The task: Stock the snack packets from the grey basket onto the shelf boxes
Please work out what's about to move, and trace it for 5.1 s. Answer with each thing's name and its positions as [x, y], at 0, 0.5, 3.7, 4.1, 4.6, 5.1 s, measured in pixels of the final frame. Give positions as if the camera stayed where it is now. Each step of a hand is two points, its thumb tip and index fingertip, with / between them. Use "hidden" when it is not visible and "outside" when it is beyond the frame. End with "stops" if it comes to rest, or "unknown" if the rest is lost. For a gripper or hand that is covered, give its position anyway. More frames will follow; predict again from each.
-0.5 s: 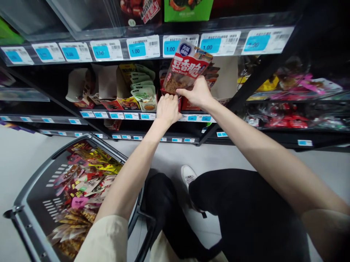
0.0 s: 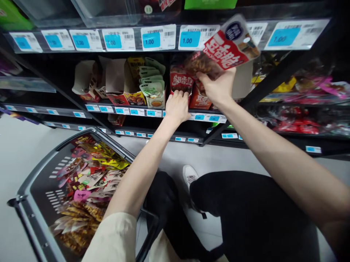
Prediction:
red and white snack packet: [221, 51] [192, 70] hidden hidden hidden hidden
red display box of snack packets: [181, 84] [176, 87] [179, 93] stops
left hand: [189, 112]/[187, 96] [184, 107]/[185, 98] [109, 128]/[113, 127] [83, 173]/[93, 166] [104, 161]/[104, 152] [88, 158]/[91, 159]
right hand: [195, 68]/[197, 63] [181, 83]/[189, 78] [182, 96]/[176, 86] [159, 166]/[154, 163] [155, 202]/[145, 191] [157, 202]/[144, 190]

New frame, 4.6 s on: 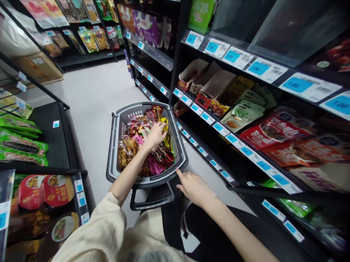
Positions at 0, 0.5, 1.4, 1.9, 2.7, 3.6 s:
red and white snack packet: hidden hidden [254, 126] outside outside outside
red display box of snack packets: [269, 131] [269, 131] [269, 131] [269, 131] [270, 121] [260, 135]
left hand: [165, 130]/[168, 125] [158, 121]/[158, 123] [205, 77]/[201, 77] [234, 143]/[230, 128] [268, 138]/[258, 117] [233, 158]/[228, 139]
right hand: [180, 185]/[175, 171] [181, 186]/[176, 170] [232, 140]/[234, 134] [319, 145]/[318, 143] [337, 185]/outside outside

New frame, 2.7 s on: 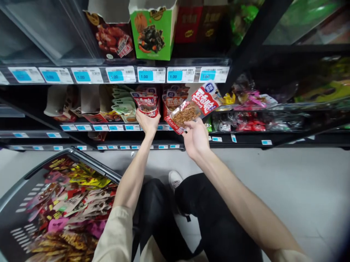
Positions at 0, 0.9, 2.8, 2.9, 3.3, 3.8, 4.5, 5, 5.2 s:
red and white snack packet: [194, 108] [182, 103] [145, 111] [143, 110] [143, 105] [149, 102] hidden hidden hidden
red display box of snack packets: [147, 104] [147, 119] [145, 127] [144, 126] [144, 126] [145, 118] [148, 105] [151, 102] [154, 104]
left hand: [158, 114]/[141, 105] [154, 145]/[137, 137] [153, 146]/[134, 138] [152, 146]/[134, 137] [152, 146]/[133, 137] [153, 143]/[133, 136] [160, 113]/[138, 108] [161, 111]/[142, 106] [160, 115]/[144, 107]
right hand: [185, 123]/[192, 116] [182, 107]/[178, 113] [152, 117]/[150, 115] [152, 116]/[150, 114] [146, 111]/[144, 109] [126, 197]/[123, 196] [144, 228]/[138, 218] [165, 237]/[160, 224] [164, 240]/[159, 226]

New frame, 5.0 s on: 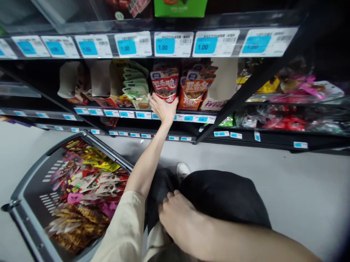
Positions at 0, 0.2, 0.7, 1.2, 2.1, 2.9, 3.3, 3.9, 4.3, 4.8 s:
red display box of snack packets: [165, 85] [169, 89] [167, 92] stops
yellow snack packet: hidden hidden hidden hidden hidden [118, 160] [125, 159] [128, 160] [125, 158] [145, 147]
left hand: [176, 97]/[155, 91] [175, 102]/[157, 92] [100, 172]/[108, 168] [73, 194]/[80, 186] [96, 164]/[106, 155] [104, 163]/[107, 152] [126, 166]/[126, 156] [128, 164]/[125, 152] [118, 162]/[122, 156] [144, 169]/[147, 165]
right hand: [172, 231]/[167, 217] [171, 233]/[166, 218] [170, 223]/[165, 213] [139, 222]/[126, 216] [150, 222]/[131, 212] [114, 165]/[126, 158] [123, 166]/[136, 160] [126, 167]/[136, 164] [124, 161]/[132, 144] [143, 152]/[148, 143]

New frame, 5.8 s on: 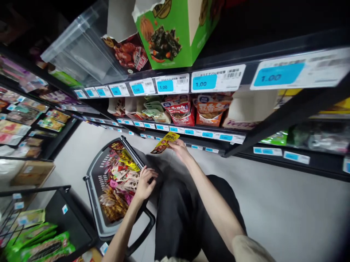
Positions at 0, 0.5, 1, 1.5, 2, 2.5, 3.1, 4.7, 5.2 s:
yellow snack packet: [165, 143] [177, 150] [187, 147] [188, 148] [193, 152] [169, 132] [140, 129] [144, 119] [135, 115]
yellow cardboard display box: [142, 111] [142, 111] [142, 111] [144, 113] [140, 118] [141, 120] [142, 120] [142, 120] [141, 124]
left hand: [154, 179]/[157, 179] [154, 176]/[155, 180] [144, 125]/[138, 117] [138, 116]/[143, 116] [142, 136]/[144, 134] [153, 135]/[140, 135] [155, 136]/[137, 134] stops
right hand: [168, 143]/[166, 140] [178, 150]/[178, 151] [189, 147]/[190, 149] [189, 148]/[191, 150] [193, 149]/[194, 148] [168, 132]/[174, 127] [142, 125]/[141, 127] [148, 133]/[146, 128] [137, 116]/[132, 111]

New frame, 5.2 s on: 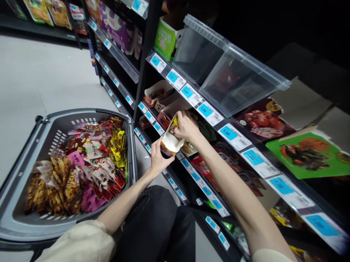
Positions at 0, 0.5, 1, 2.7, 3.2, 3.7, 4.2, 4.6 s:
yellow snack packet: [175, 124] [179, 127] [182, 125] [184, 123] stops
yellow cardboard display box: [174, 136] [176, 134] [177, 132] [180, 130] [178, 128] stops
yellow snack packet: hidden hidden hidden [156, 161] [192, 215] [178, 190] [181, 189] [184, 184]
left hand: [172, 153]/[162, 137] [174, 153]/[161, 135] [174, 152]/[166, 134] [175, 149]/[163, 132] stops
right hand: [177, 127]/[176, 118] [185, 119]/[184, 110] [189, 117]/[186, 109] [169, 164]/[168, 160] [203, 200]/[203, 201] [182, 190]/[176, 187] [176, 192]/[179, 187] [184, 192]/[187, 187]

